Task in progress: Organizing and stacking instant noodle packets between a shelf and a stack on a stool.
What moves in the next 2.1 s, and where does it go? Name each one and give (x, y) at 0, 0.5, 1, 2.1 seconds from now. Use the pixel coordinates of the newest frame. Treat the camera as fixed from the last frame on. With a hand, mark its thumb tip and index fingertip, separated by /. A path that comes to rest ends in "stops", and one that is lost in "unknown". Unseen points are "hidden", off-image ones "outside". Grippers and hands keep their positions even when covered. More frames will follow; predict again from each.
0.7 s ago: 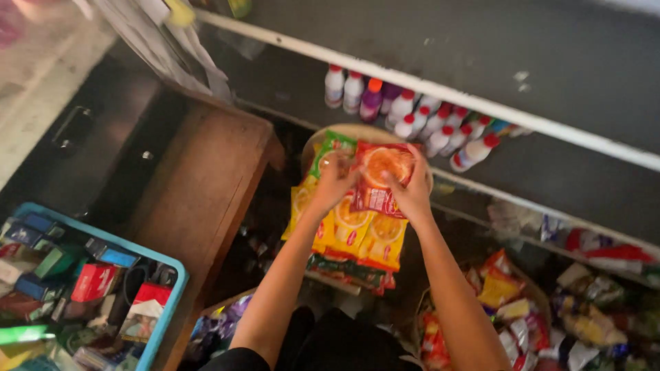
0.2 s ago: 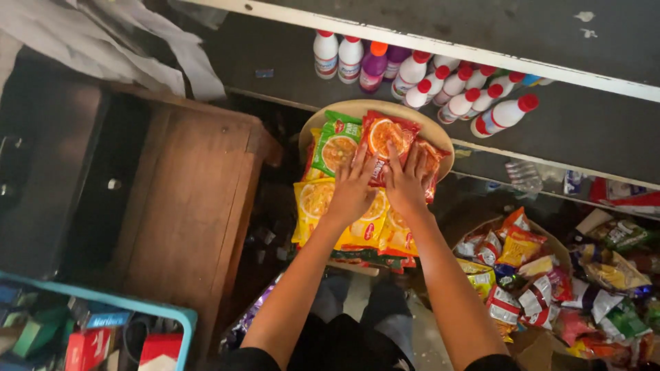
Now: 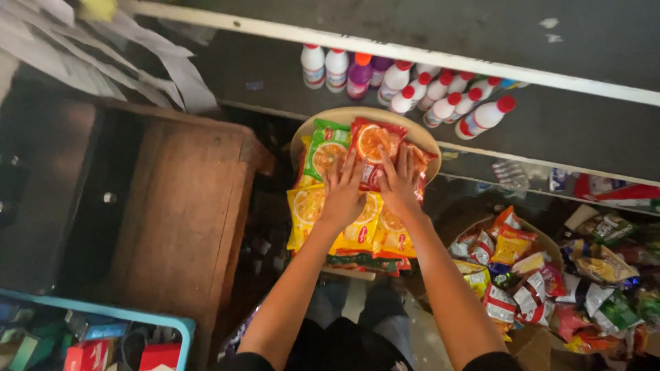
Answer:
red instant noodle packet: (374, 153) (382, 196) (401, 307) hidden
left hand: (363, 197)/(364, 159) (412, 143)/(418, 89) unknown
right hand: (378, 172)/(381, 147) (428, 141)/(425, 101) unknown

